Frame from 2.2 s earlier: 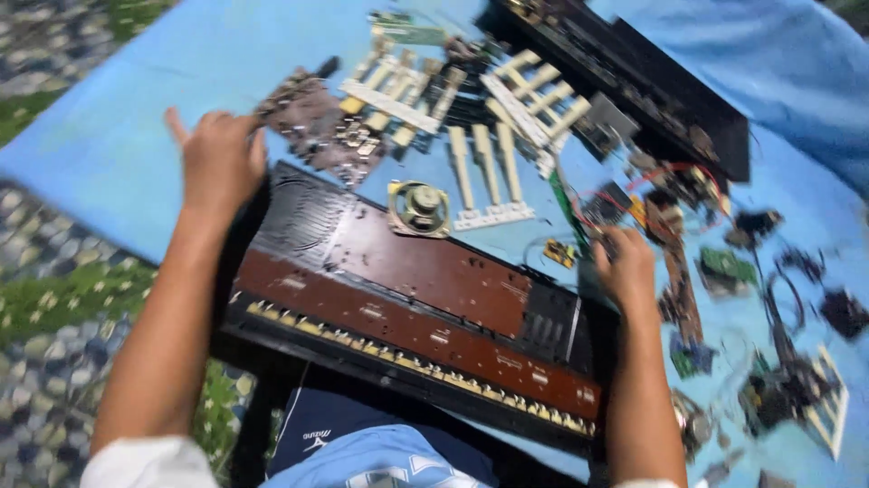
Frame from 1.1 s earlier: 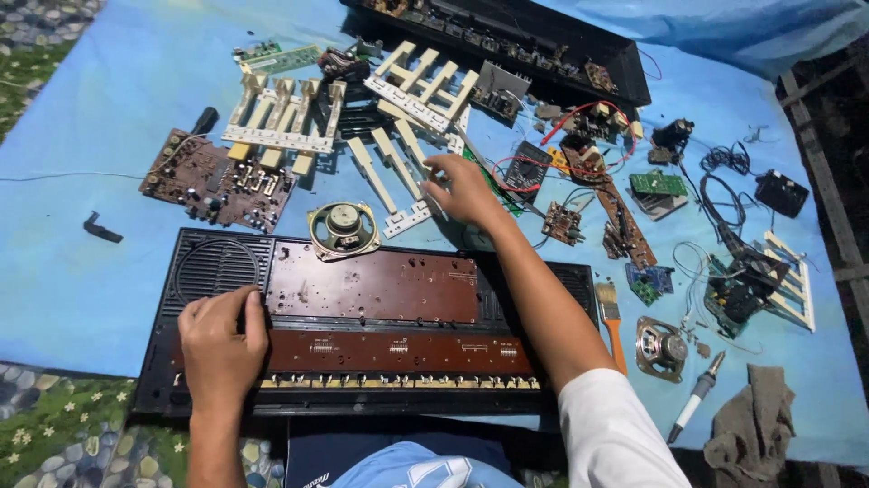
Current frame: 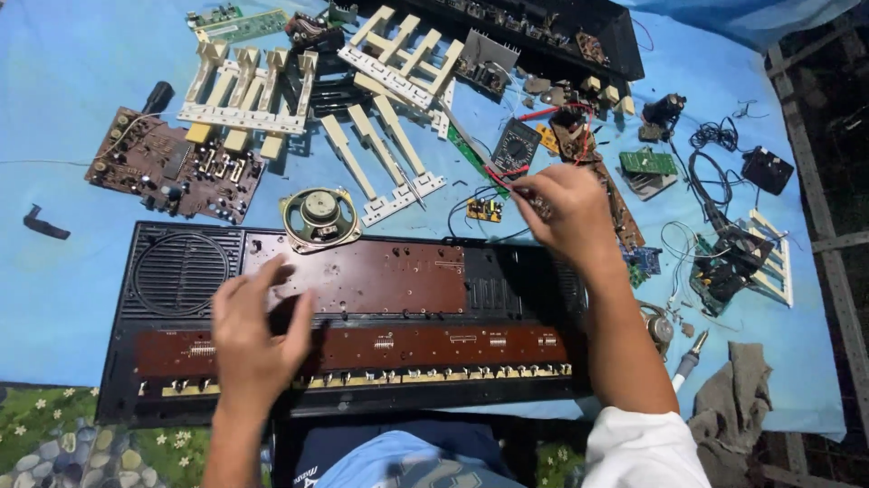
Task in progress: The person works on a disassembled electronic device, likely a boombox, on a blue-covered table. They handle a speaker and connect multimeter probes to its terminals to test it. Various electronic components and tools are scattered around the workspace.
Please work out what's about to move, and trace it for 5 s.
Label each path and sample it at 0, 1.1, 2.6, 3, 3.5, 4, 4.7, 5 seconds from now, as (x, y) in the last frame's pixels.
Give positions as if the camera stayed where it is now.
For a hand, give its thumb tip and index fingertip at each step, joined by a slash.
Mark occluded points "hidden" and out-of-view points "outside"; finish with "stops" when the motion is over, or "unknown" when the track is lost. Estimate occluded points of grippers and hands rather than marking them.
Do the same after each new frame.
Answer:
red multimeter probe with lead: (540, 114) (532, 97) (268, 285) (221, 244) (269, 227) (285, 225) (292, 229) (292, 228)
black multimeter probe with lead: hidden hidden (615, 173) (617, 174) (635, 158) (404, 190) (345, 205) (344, 206)
left hand: (305, 294)/(279, 256) (377, 314)/(384, 309) (232, 294)/(267, 296) (181, 237)/(209, 258) (219, 191)/(265, 229) (257, 191)/(288, 225) (262, 198)/(292, 230) (263, 197)/(292, 232)
right hand: (517, 192)/(520, 186) (543, 99)/(544, 94) (611, 179)/(617, 173) (610, 179)/(617, 175) (620, 163)/(633, 152) (394, 196)/(394, 188) (349, 194)/(349, 198) (348, 198)/(350, 199)

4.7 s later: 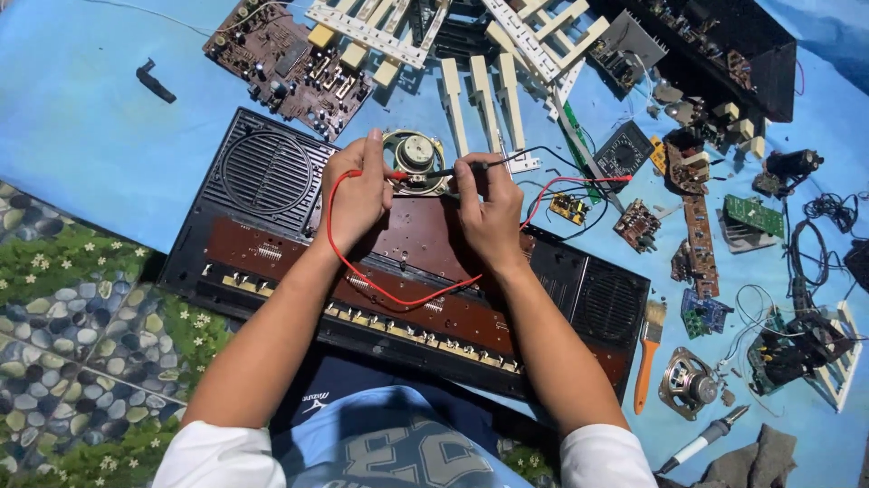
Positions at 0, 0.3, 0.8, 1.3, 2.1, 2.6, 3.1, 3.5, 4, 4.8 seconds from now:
round speaker with shiny cream frame: (413, 160) (413, 160) (413, 160) (413, 160) (413, 160) (410, 165) (427, 206) stops
red multimeter probe with lead: (390, 175) (391, 174) (389, 176) (387, 171) (381, 170) (382, 179) (397, 226) stops
black multimeter probe with lead: (454, 171) (451, 172) (446, 172) (447, 172) (453, 161) (428, 152) (483, 200) (466, 230) stops
left hand: (373, 134)/(388, 175) (374, 134)/(389, 178) (390, 137)/(391, 176) (380, 136)/(384, 178) (368, 131)/(379, 171) (373, 140)/(384, 180) (392, 192)/(399, 229) stops
right hand: (462, 162)/(458, 165) (459, 166)/(459, 166) (450, 168)/(456, 166) (452, 168)/(454, 168) (453, 158)/(441, 144) (405, 180)/(417, 144) (472, 202)/(452, 197) (477, 216)/(469, 221) (459, 218)/(460, 220) (465, 217)/(464, 221)

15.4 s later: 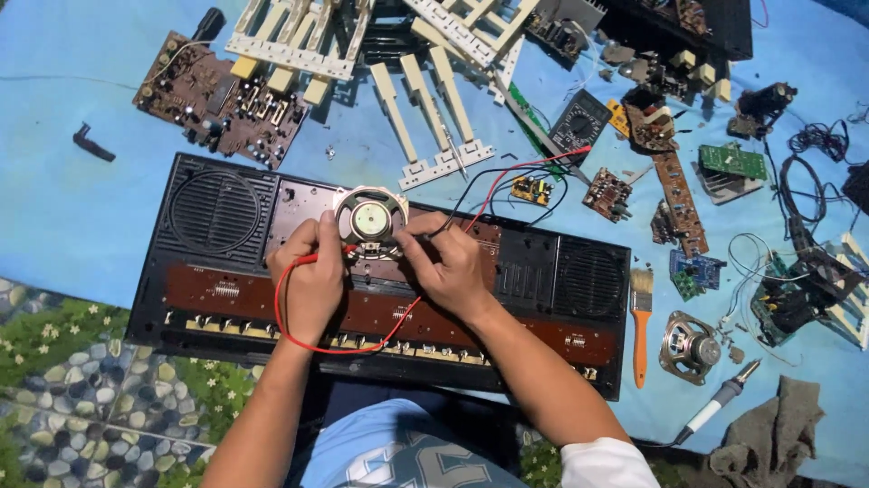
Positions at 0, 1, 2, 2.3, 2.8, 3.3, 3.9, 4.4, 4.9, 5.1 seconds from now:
red multimeter probe with lead: (342, 251) (339, 256) (346, 260) (346, 262) (353, 264) (353, 263) (355, 265) (355, 266) (348, 264) (337, 264)
black multimeter probe with lead: (409, 240) (412, 246) (419, 253) (421, 253) (421, 249) (423, 248) (423, 250) (421, 246) (430, 242) (482, 224)
left hand: (327, 216)/(334, 260) (328, 221)/(337, 259) (336, 229)/(344, 263) (336, 229)/(341, 265) (341, 231)/(345, 270) (342, 232)/(346, 269) (346, 232)/(351, 269) (343, 236)/(348, 273) (339, 234)/(344, 267) (319, 240)/(330, 268)
right hand: (400, 234)/(403, 234) (398, 241)/(403, 243) (405, 251)/(407, 250) (407, 249)/(409, 250) (406, 248)/(406, 245) (407, 244)/(408, 245) (408, 248)/(409, 245) (406, 243)/(407, 242) (414, 240)/(414, 242) (467, 231)/(460, 230)

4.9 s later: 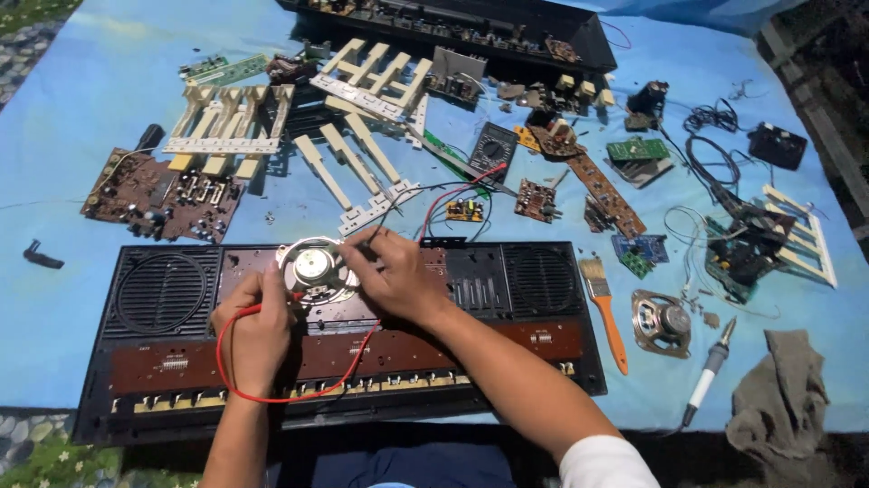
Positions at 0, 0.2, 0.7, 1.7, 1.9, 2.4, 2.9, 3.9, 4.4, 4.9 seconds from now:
speaker with dull grey metal frame: (663, 323) (663, 323) (663, 323) (535, 274) (483, 281) (487, 287) stops
red multimeter probe with lead: (288, 300) (277, 304) (291, 307) (356, 281) (364, 279) (430, 282) (464, 271) (471, 297) stops
black multimeter probe with lead: (363, 249) (405, 212) (693, 287) hidden hidden hidden (564, 266) (526, 294) stops
left hand: (272, 267)/(284, 304) (253, 279)/(270, 310) (259, 283)/(278, 317) (341, 248)/(355, 288) (354, 244)/(365, 281) (439, 246)/(436, 284) (474, 241)/(463, 279) (486, 274)/(476, 303) stops
right hand: (344, 248)/(347, 254) (390, 219)/(387, 226) (675, 296)/(689, 275) (551, 287)/(544, 247) (501, 285)/(484, 249) (541, 252)/(519, 257) (546, 259)/(549, 271) (531, 277)/(533, 290) (525, 281)/(527, 294) (529, 279)/(526, 293)

